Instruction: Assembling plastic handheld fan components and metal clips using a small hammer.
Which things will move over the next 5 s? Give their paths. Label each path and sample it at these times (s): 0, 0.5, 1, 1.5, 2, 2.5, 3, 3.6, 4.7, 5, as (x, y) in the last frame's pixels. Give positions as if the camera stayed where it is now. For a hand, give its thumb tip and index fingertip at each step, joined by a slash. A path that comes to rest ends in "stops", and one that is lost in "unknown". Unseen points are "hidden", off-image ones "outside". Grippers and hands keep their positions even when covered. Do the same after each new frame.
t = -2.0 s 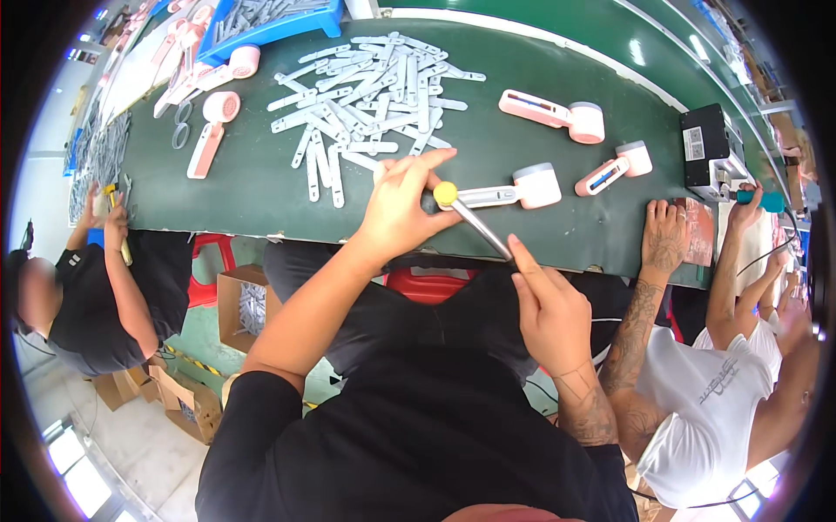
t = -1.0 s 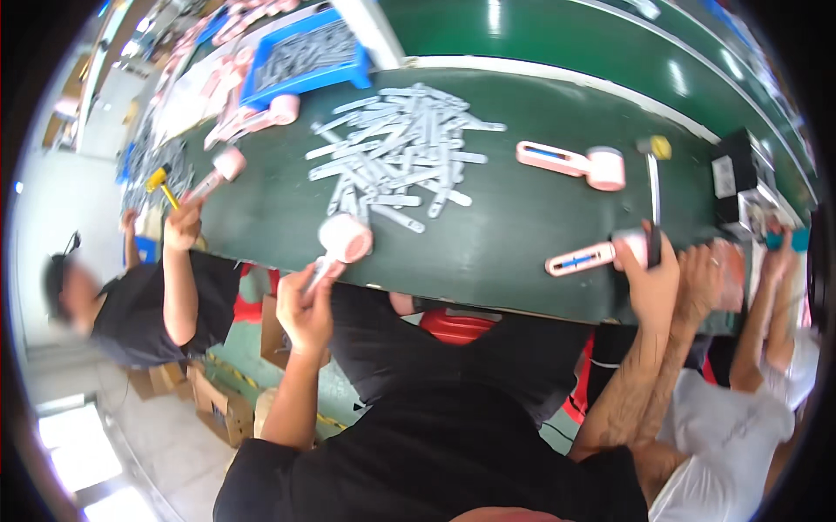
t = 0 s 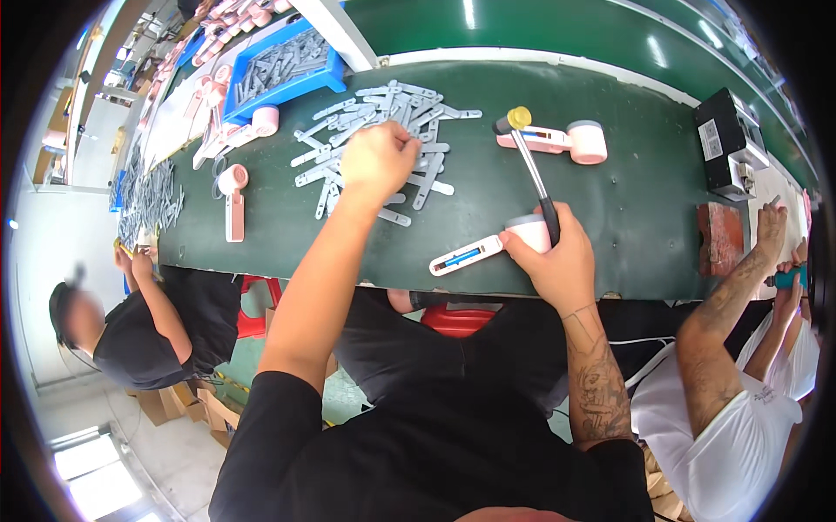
small hammer with yellow tip: (533, 170) (539, 170) (531, 157) (536, 151) (634, 198) (603, 223) (585, 228) (555, 209) (537, 247) (597, 254)
pink handheld fan: (496, 244) (499, 238) (502, 223) (505, 216) (498, 218) (502, 218) (489, 222) (484, 214) (514, 217) (547, 216)
gray plastic cover strip: hidden (480, 245) (479, 226) (476, 220) (471, 220) (473, 221) (458, 225) (451, 218) (475, 223) (524, 220)
left hand: (414, 142)/(403, 143) (466, 247)/(482, 233) (485, 229)/(495, 217) (484, 222)/(490, 210) (479, 221)/(482, 212) (480, 221)/(482, 211) (468, 225)/(468, 215) (463, 219)/(462, 209) (488, 221)/(481, 218) (528, 226)/(524, 219)
right hand: (510, 234)/(543, 217) (508, 231)/(543, 217) (505, 217)/(547, 200) (507, 216)/(550, 199) (613, 229)/(620, 227) (598, 232)/(611, 243) (575, 251)/(578, 259) (532, 262)/(551, 260) (549, 303)/(562, 262) (590, 306)/(601, 267)

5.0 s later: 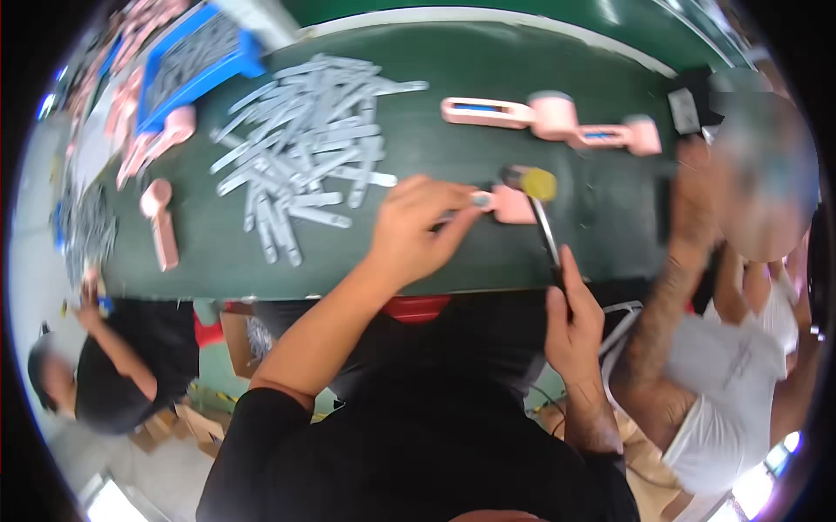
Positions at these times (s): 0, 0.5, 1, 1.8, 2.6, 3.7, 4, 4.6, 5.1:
small hammer with yellow tip: (546, 232) (527, 231) (513, 230) (517, 237) (501, 233) (636, 129) (578, 144) (506, 136) (499, 138)
pink handheld fan: (486, 201) (456, 209) (457, 211) (453, 211) (455, 215) (163, 235) stops
pink handheld fan: (619, 136) (619, 136) (619, 136) (619, 136) (619, 136) (584, 180) (515, 214) (454, 219) (452, 221)
gray plastic cover strip: (460, 206) (441, 214) (439, 211) (437, 211) (438, 212) hidden hidden hidden hidden
gray plastic cover strip: hidden hidden hidden hidden hidden hidden (325, 166) (429, 224) (421, 230)
left hand: (466, 212)/(460, 206) (454, 213)/(446, 210) (455, 214)/(445, 202) (430, 233)/(414, 218) (426, 231)/(409, 166) (185, 230)/(176, 226) (316, 199)/(334, 190) (431, 232)/(440, 213) (434, 233)/(438, 218)
right hand: (544, 287)/(553, 246) (545, 291)/(549, 246) (535, 285)/(533, 241) (529, 301)/(522, 256) (518, 295)/(524, 244) (609, 164)/(616, 157) (541, 199)/(559, 180) (465, 203)/(496, 178) (463, 205)/(496, 180)

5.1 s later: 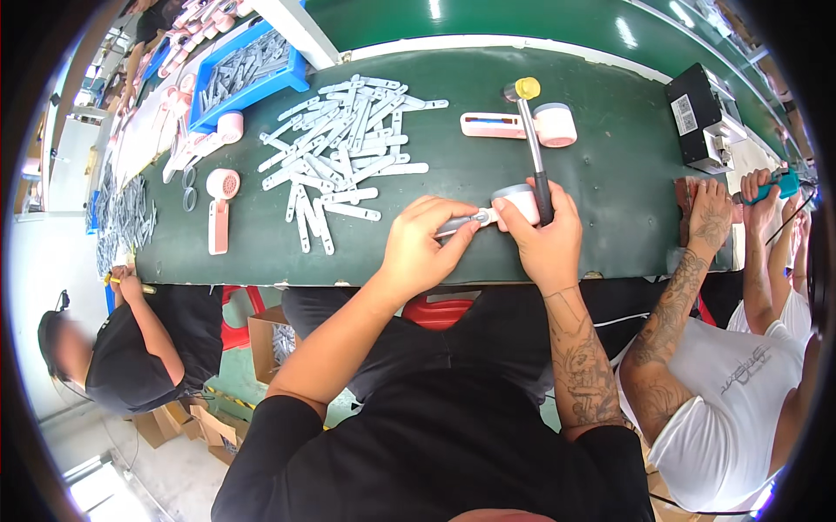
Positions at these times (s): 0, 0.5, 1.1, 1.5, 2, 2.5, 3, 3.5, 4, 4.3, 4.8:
small hammer with yellow tip: (533, 146) (526, 153) (535, 242) (530, 238) (552, 252) (480, 258) (639, 192) (649, 101) (624, 144) (550, 157) (504, 148)
pink handheld fan: (489, 215) (493, 216) (482, 208) (479, 210) (479, 213) (478, 214) (480, 222) (227, 230) (213, 217) stops
pink handheld fan: hidden hidden hidden hidden hidden hidden hidden (595, 142) (578, 187) (497, 218) (464, 207)
gray plastic cover strip: hidden hidden hidden hidden hidden hidden hidden hidden (372, 171) (352, 157) (446, 212)
left hand: (472, 228)/(476, 213) (469, 226)/(468, 220) (474, 219)/(470, 214) (478, 223)/(472, 208) (464, 238)/(448, 221) (462, 236)/(440, 200) (468, 244)/(470, 213) (221, 257)/(211, 252) (366, 179)/(359, 169) (355, 159)/(359, 154) (445, 215)/(448, 200)
right hand: (499, 204)/(530, 185) (509, 208)/(536, 193) (551, 296)/(557, 253) (549, 292)/(552, 250) (547, 301)/(547, 256) (511, 304)/(500, 260) (590, 224)/(592, 217) (620, 136)/(626, 128) (599, 185)/(613, 164) (516, 217)/(542, 186) (474, 207)/(503, 173)

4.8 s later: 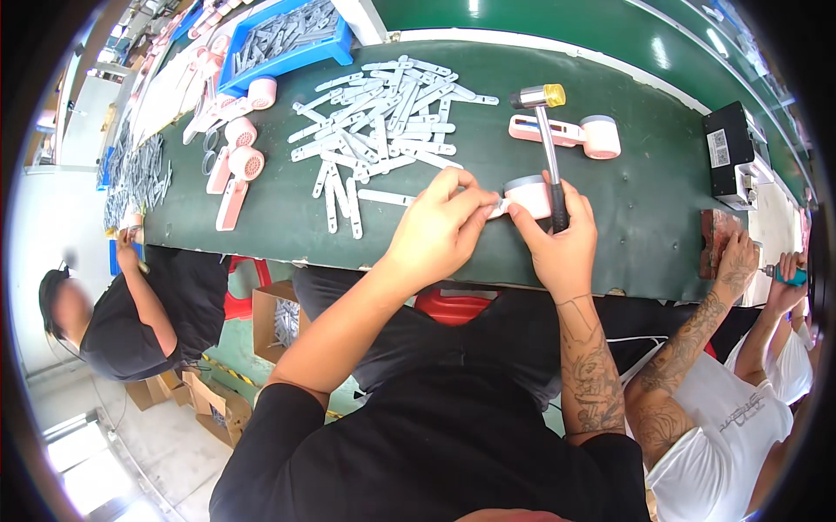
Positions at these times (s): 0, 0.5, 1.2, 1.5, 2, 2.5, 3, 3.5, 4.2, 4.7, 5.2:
small hammer with yellow tip: (550, 153) (548, 156) (543, 234) (569, 230) (548, 234) (482, 247) (650, 121) (615, 132) (559, 178) (579, 155) hidden
pink handheld fan: (570, 133) (570, 133) (570, 133) (570, 133) (570, 133) (570, 133) (570, 133) (570, 189) (528, 247) (533, 213) (527, 212)
pink handheld fan: (503, 206) (502, 206) (500, 206) (498, 207) (498, 206) (498, 205) (497, 209) (241, 200) (243, 185) stops
gray plastic cover strip: hidden hidden hidden hidden hidden hidden hidden hidden (425, 157) (492, 207) (502, 213)
left hand: (484, 211)/(489, 196) (486, 213)/(489, 201) (490, 216)/(486, 209) (470, 229)/(456, 207) (474, 234)/(457, 219) (476, 232)/(446, 170) (475, 225)/(478, 199) (239, 215)/(226, 211) (414, 156)/(415, 154) (494, 214)/(498, 194) (503, 217)/(507, 208)
right hand: (512, 208)/(545, 177) (524, 213)/(552, 180) (570, 280)/(570, 238) (570, 285)/(572, 243) (555, 288)/(551, 244) (522, 291)/(509, 248) (628, 154)/(642, 143) (593, 175)/(601, 158) (529, 236)/(555, 213) (537, 202)/(559, 190) unknown

